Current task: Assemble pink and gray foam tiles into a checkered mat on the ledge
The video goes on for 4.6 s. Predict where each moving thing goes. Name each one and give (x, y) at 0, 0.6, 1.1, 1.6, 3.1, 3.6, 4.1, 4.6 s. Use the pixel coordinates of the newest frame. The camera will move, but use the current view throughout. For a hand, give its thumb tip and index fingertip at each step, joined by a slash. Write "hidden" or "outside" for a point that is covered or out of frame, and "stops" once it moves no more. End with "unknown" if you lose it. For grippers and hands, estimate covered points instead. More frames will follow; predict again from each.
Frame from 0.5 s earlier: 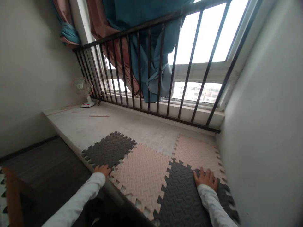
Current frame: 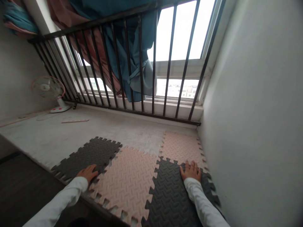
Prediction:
gray foam tile: (90, 158) (142, 136) (147, 139) (147, 137) (146, 139) stops
left hand: (89, 178)/(97, 174) (152, 145)/(155, 140) (160, 150)/(162, 149) (158, 148)/(163, 145) (160, 154)/(163, 152) (163, 157)/(163, 150) (147, 150)/(139, 145) (143, 151)/(131, 146)

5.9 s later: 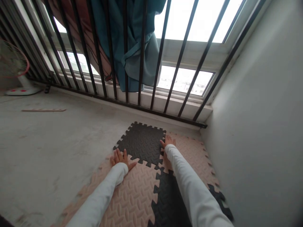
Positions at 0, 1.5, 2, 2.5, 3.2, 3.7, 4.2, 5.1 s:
right hand: (161, 140)/(166, 134) (157, 142)/(163, 150) (158, 145)/(161, 153) (152, 150)/(158, 155) (157, 147)/(163, 150) (161, 146)/(167, 151) (180, 167)/(187, 176) (186, 198)/(190, 206)

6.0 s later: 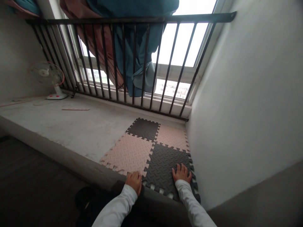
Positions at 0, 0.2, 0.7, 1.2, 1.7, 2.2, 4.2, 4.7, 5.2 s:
gray foam tile: (144, 129) (144, 129) (144, 129) (144, 129) (144, 129) (144, 129) hidden (117, 152) (108, 163)
pink foam tile: (130, 153) (130, 153) (130, 153) (130, 153) (130, 153) (130, 153) hidden hidden (107, 157)

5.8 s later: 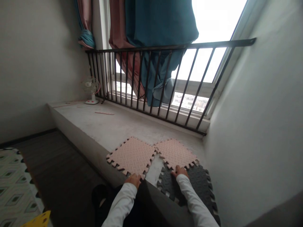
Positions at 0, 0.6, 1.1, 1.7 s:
pink foam tile: (176, 154) (182, 139) (160, 146) (132, 154)
left hand: (138, 183)/(140, 178) (139, 182)/(142, 178) (133, 176)/(133, 174) (132, 180)/(133, 175)
right hand: (173, 171)/(176, 169) (179, 139)/(185, 139) unknown

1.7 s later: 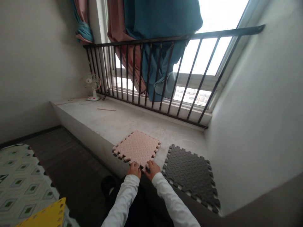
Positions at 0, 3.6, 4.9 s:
pink foam tile: (137, 147) (125, 135) (125, 135)
gray foam tile: (189, 173) (122, 130) (183, 171)
left hand: (138, 171)/(139, 166) (129, 167)/(127, 157) (155, 178)/(156, 169)
right hand: (147, 173)/(147, 164) (133, 147)/(135, 143) unknown

